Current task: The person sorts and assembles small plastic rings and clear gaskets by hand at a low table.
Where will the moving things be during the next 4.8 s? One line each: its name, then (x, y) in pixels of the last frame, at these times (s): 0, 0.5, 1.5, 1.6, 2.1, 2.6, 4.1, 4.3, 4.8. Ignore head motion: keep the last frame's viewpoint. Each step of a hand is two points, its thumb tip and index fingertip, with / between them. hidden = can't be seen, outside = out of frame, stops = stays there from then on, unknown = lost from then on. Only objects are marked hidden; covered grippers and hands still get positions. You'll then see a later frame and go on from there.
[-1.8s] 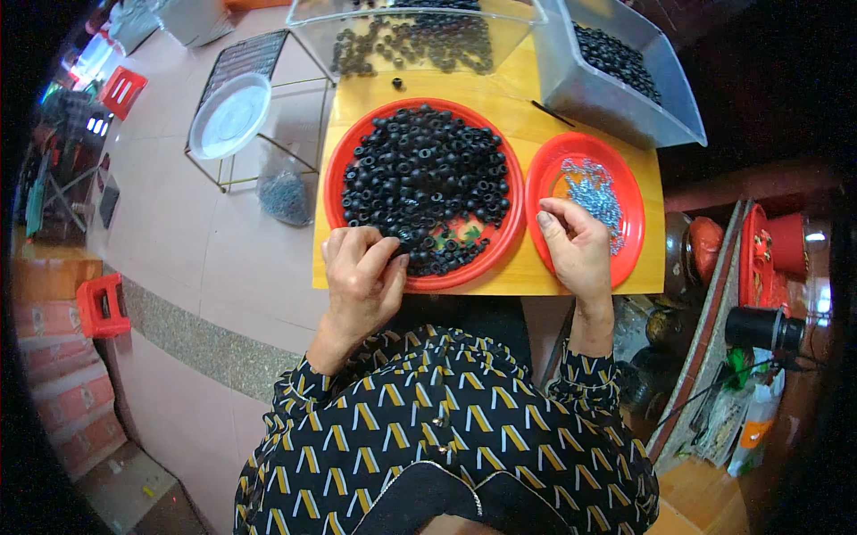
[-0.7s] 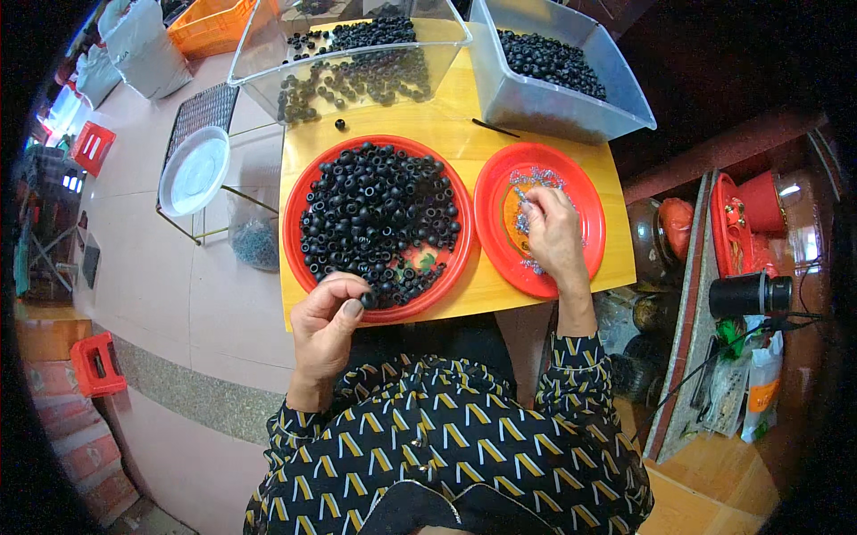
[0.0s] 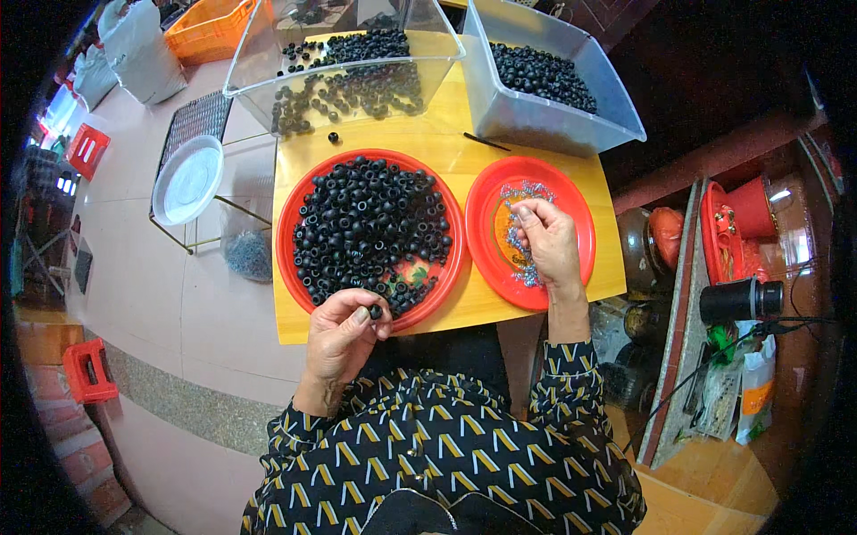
black plastic bead: (375, 312) (371, 304) hidden hidden hidden hidden hidden hidden (382, 281)
small silver spring: (514, 214) hidden hidden hidden hidden (397, 326) (401, 271) (407, 273) (422, 252)
left hand: (363, 313)/(372, 298) (355, 301)/(371, 292) (433, 335)/(433, 340) (438, 341)/(438, 341) (412, 323)/(411, 320) (396, 328)/(397, 314) (398, 276)/(395, 273) (404, 277)/(404, 277) (382, 285)/(396, 262)
right hand: (519, 210)/(513, 208) (529, 218)/(530, 214) (448, 345)/(440, 338) (452, 346)/(445, 341) (421, 330)/(419, 315) (405, 315)/(399, 321) (402, 266)/(401, 263) (410, 268)/(409, 265) (428, 249)/(430, 244)

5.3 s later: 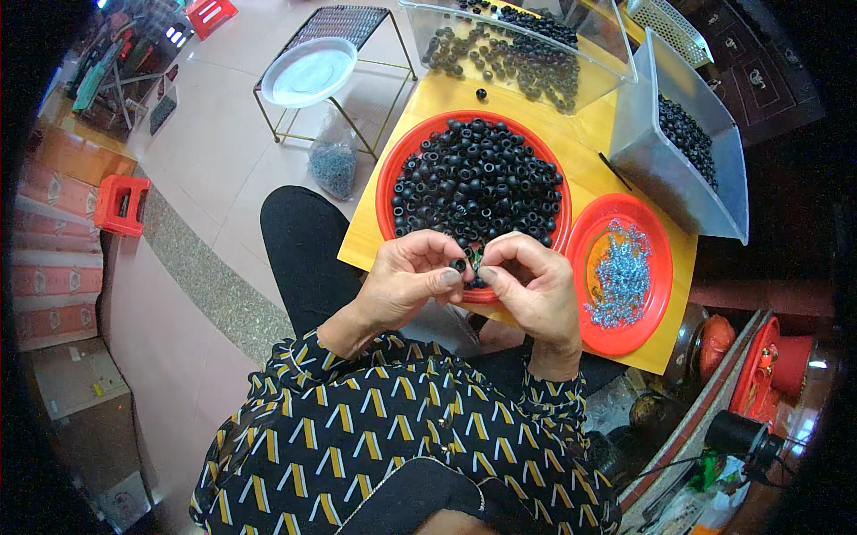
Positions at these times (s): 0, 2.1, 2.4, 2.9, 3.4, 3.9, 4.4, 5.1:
black plastic bead: (458, 266) (437, 261) (436, 262) (450, 275) (453, 287) (451, 290) (456, 314) hidden
small black plastic insert: hidden hidden hidden (477, 276) (463, 289) hidden hidden hidden
left hand: (456, 271)/(461, 258) (433, 270)/(442, 254) (434, 269)/(443, 255) (445, 279)/(454, 263) (445, 290)/(458, 273) (450, 295)/(458, 280) (455, 320)/(463, 305) (450, 302)/(454, 281)
right hand: (485, 270)/(488, 264) (484, 238)/(480, 231) (485, 239)/(483, 236) (486, 275)/(484, 266) (469, 286)/(469, 282) (465, 287)/(464, 283) (472, 312)/(458, 309) (577, 235)/(567, 239)

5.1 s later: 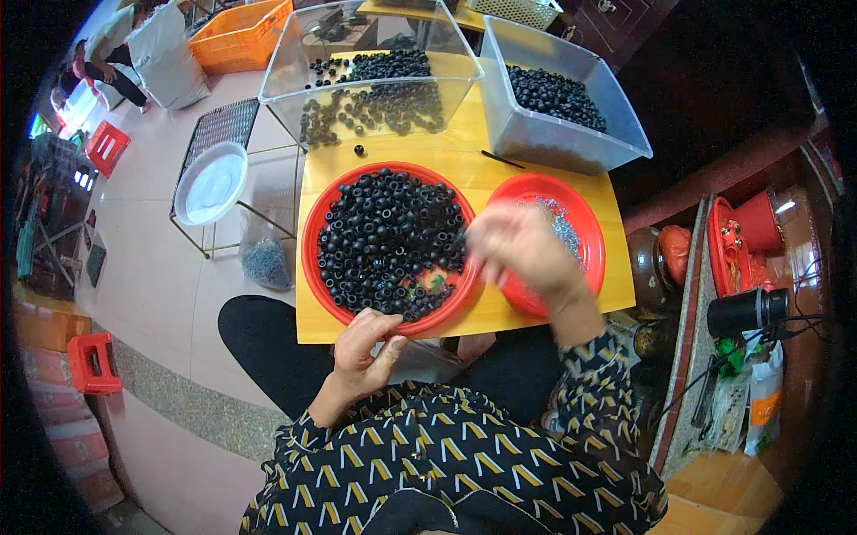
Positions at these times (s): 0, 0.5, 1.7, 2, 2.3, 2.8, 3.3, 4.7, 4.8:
black plastic bead: hidden hidden hidden hidden hidden (411, 313) (411, 322) (369, 328) (370, 327)
left hand: (407, 337)/(402, 318) (414, 344)/(417, 330) (416, 341)/(415, 333) (419, 342)/(416, 332) (419, 341)/(416, 330) (413, 322)/(411, 301) (413, 334)/(408, 313) (360, 337)/(366, 318) (361, 336)/(367, 317)
right hand: (484, 233)/(478, 241) (463, 274)/(464, 267) (441, 280)/(436, 276) (430, 289)/(433, 284) (432, 283)/(436, 280) (420, 310)/(410, 303) (412, 319)/(416, 308) (430, 287)/(427, 280) (430, 289)/(425, 281)

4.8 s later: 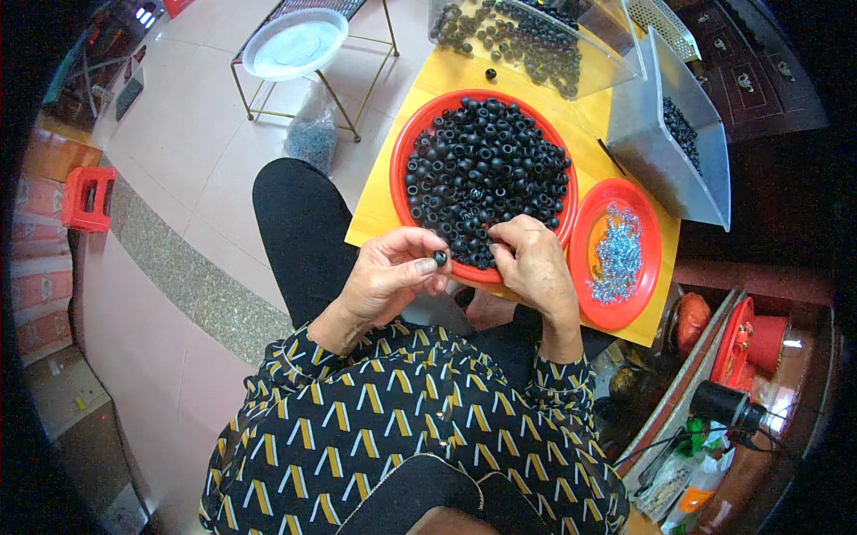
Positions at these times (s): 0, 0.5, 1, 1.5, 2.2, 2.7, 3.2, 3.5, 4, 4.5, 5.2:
black plastic bead: (441, 258) (449, 263) (479, 273) (477, 272) (474, 272) (477, 278) (486, 306) hidden hidden hidden hidden
left hand: (428, 265)/(439, 246) (442, 268)/(452, 251) (471, 278)/(482, 260) (469, 280)/(480, 260) (470, 284)/(479, 261) (474, 290)/(479, 272) (481, 312)/(491, 297) (484, 307)/(493, 293) (458, 273)/(466, 258) (463, 233)/(468, 225) (435, 243)/(443, 231)
right hand: (501, 243)/(498, 233) (509, 242)/(507, 234) (492, 284)/(491, 270) (498, 272)/(488, 254) (505, 267)/(501, 258) (491, 278)/(490, 273) (507, 302)/(481, 300) (500, 298)/(484, 296) (709, 169)/(691, 163) (630, 244)/(623, 239) (492, 240)/(491, 226)

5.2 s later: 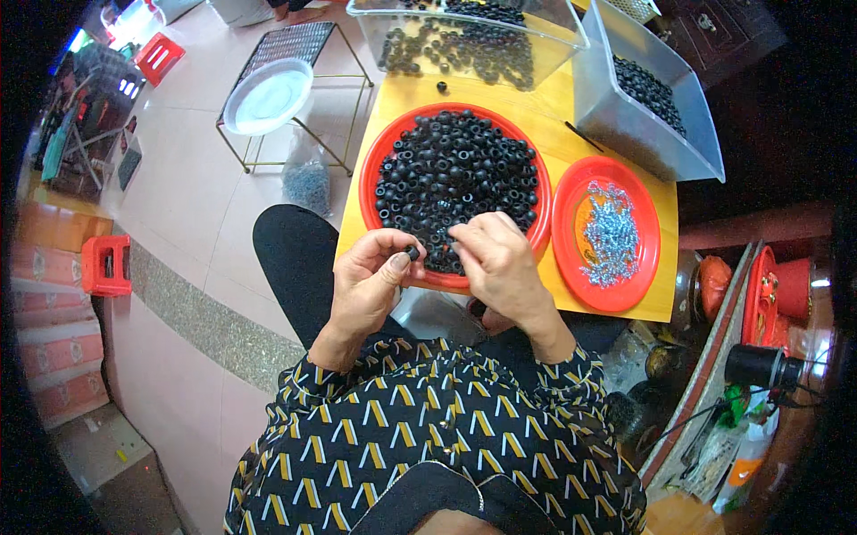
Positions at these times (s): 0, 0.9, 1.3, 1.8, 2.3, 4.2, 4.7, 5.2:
black plastic bead: (412, 253) (413, 259) (434, 281) (436, 300) (416, 273) (452, 276) (455, 284) (466, 300)
small silver spring: (453, 241) (444, 260) hidden hidden hidden hidden hidden hidden
left hand: (408, 258)/(414, 246) (401, 260)/(416, 245) (428, 281)/(439, 269) (425, 293)/(441, 287) (400, 269)/(416, 255) (449, 285)/(453, 264) (454, 294)/(456, 275) (463, 307)/(468, 291)
right hand: (467, 245)/(462, 233) (457, 263)/(459, 256) (447, 288)/(452, 283) (452, 298)/(465, 291) (497, 250)/(491, 242) (468, 280)/(468, 268) (466, 288)/(465, 277) (473, 300)/(463, 298)

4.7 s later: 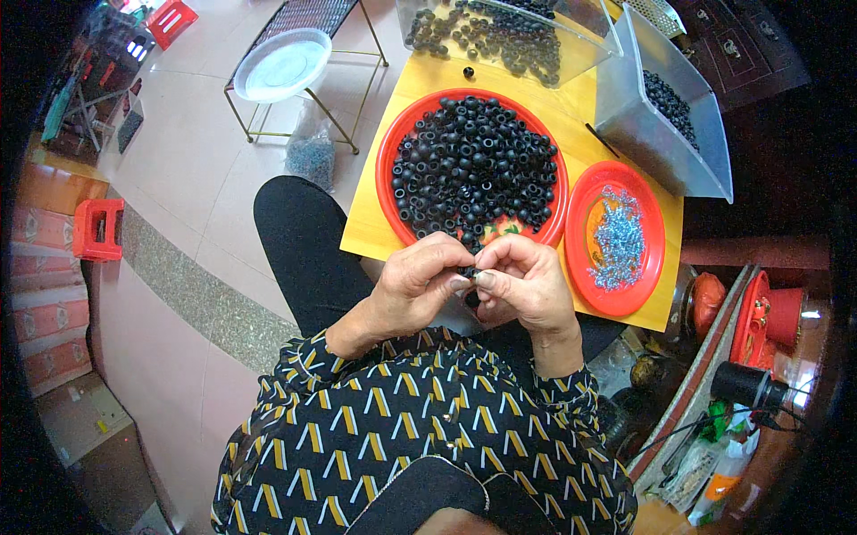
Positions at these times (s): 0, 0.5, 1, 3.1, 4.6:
black plastic bead: (469, 273) (479, 290) hidden hidden hidden
left hand: (466, 283)/(471, 263) (475, 297)/(482, 282) (464, 274)/(465, 246) (476, 223)/(478, 213) (464, 237)/(487, 227)
right hand: (480, 278)/(479, 267) (487, 291)/(475, 288) (628, 176)/(605, 173) (507, 231)/(512, 225) (507, 226)/(511, 225)

